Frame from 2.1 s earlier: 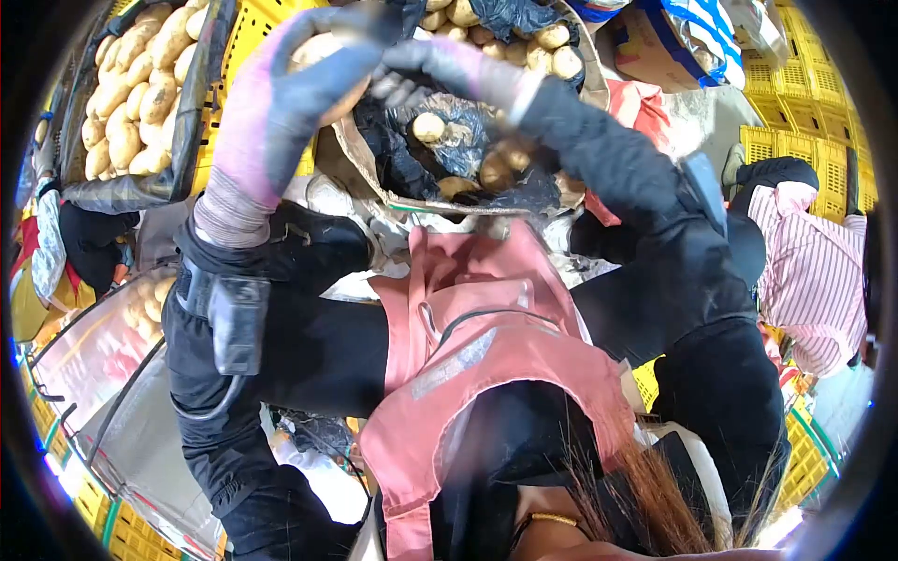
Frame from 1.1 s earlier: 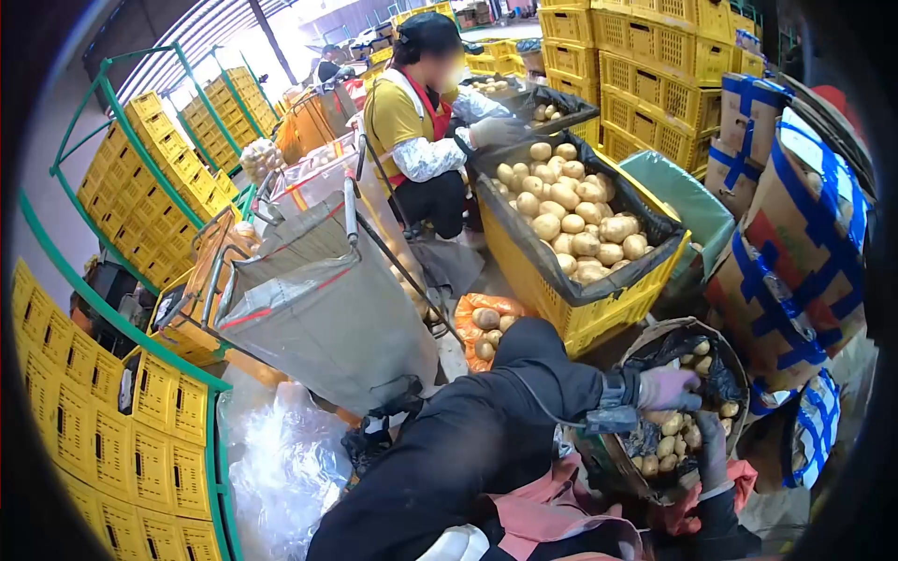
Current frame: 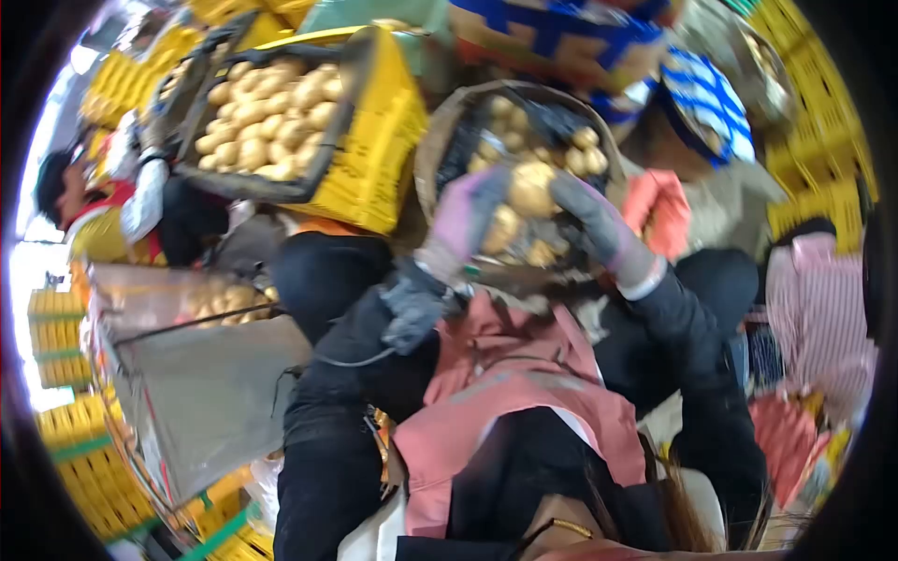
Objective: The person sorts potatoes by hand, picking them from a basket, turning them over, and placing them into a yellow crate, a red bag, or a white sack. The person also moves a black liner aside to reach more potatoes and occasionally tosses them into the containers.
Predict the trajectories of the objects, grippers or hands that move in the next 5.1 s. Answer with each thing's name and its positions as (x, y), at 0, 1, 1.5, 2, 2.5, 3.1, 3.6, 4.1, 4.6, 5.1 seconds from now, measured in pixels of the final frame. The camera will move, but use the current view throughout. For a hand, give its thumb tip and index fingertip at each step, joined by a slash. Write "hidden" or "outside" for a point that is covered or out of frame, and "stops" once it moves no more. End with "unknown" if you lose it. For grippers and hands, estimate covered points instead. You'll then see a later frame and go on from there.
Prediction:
oval pale potato: (500, 229) (502, 221) (511, 205) (528, 205) (539, 214) (543, 223) (547, 249) (526, 255) (258, 201) hidden
round tan potato: (533, 189) (550, 189) (547, 259) (552, 254) (566, 255) (570, 261) (567, 283) (576, 274) (307, 198) hidden
left hand: (503, 180)/(515, 173) (515, 185)/(522, 171) (491, 172)/(496, 147) (544, 231)/(530, 172) (529, 233)/(512, 214) (511, 252)/(514, 207) (560, 277)/(546, 222) (514, 241)/(540, 239) (262, 193)/(292, 173) (326, 54)/(307, 50)
right hand: (561, 186)/(542, 176) (566, 211)/(550, 165) (535, 217)/(510, 206) (544, 203)/(520, 207) (557, 202)/(525, 216) (558, 215)/(533, 225) (555, 240)/(544, 236) (582, 239)/(573, 223) (483, 240)/(478, 218) (487, 253)/(487, 240)

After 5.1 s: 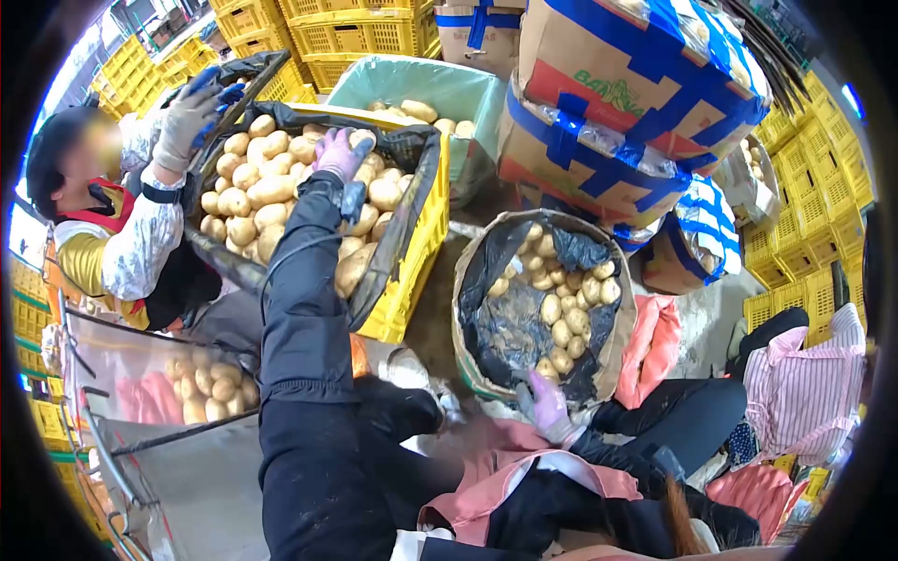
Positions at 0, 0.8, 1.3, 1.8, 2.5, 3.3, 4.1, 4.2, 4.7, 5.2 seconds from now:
large pale potato: hidden hidden hidden (544, 324) (546, 350) (525, 356) (293, 180) (278, 168) (343, 131) hidden
left hand: (367, 141)/(344, 127) (460, 324)/(465, 290) (507, 318)/(505, 284) (536, 362)/(515, 297) (549, 382)/(538, 303) (536, 378)/(524, 324) (310, 194)/(279, 170) (300, 169)/(271, 149) (363, 139)/(346, 121) (409, 138)/(401, 131)
right hand: (521, 389)/(520, 376) (517, 275)/(522, 275) (524, 222)/(525, 217) (578, 298)/(543, 297) (584, 364)/(565, 316) (566, 369)/(555, 355) (551, 397)/(552, 383) (551, 392)/(550, 382) (544, 385)/(548, 370) (551, 346)/(548, 340)

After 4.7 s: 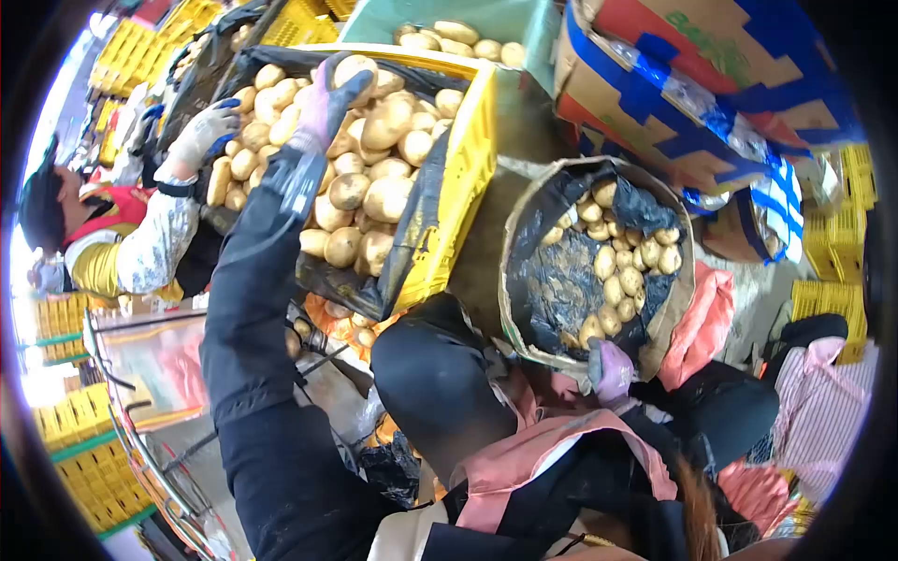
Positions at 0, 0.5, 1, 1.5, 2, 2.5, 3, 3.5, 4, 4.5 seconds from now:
yellow crate of potatoes with dark lining: (365, 171) (365, 171) (365, 171) (329, 160) (321, 159) (324, 155) (310, 158) (344, 147) (353, 166) (353, 166)
left hand: (381, 84)/(359, 62) (441, 75)/(431, 66) (424, 69)/(415, 67) (445, 149)/(436, 145) (423, 175)/(417, 168) (434, 189)/(439, 174) (450, 196)/(459, 175) (512, 311)/(521, 258) (513, 256)/(521, 232) (513, 269)/(515, 215)
right hand: (588, 361)/(595, 344) (601, 327)/(599, 318) (572, 291)/(565, 281) (458, 78)/(454, 67) (444, 4)/outside (431, 75)/(432, 72) (456, 73)/(475, 49) (499, 65)/(497, 71) (600, 234)/(593, 220) (616, 284)/(611, 275)

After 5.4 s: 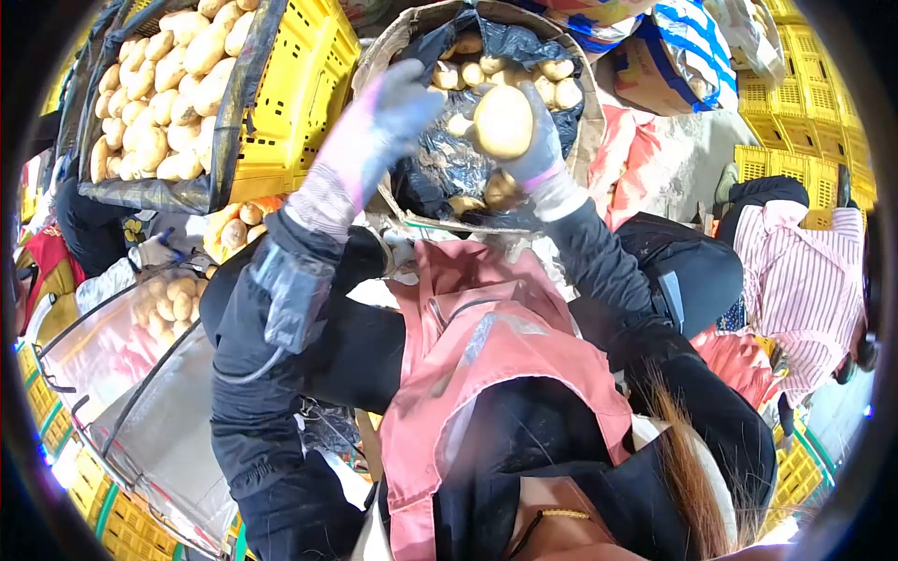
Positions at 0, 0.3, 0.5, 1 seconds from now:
large round potato: (504, 122) (518, 143) (505, 124) (478, 112)
left hand: (436, 106)/(418, 77) (530, 190)/(515, 92) (522, 175)/(502, 79) (484, 157)/(472, 71)
right hand: (525, 94)/(485, 88) (569, 80)/(537, 77) (499, 115)/(510, 80) (486, 112)/(482, 75)

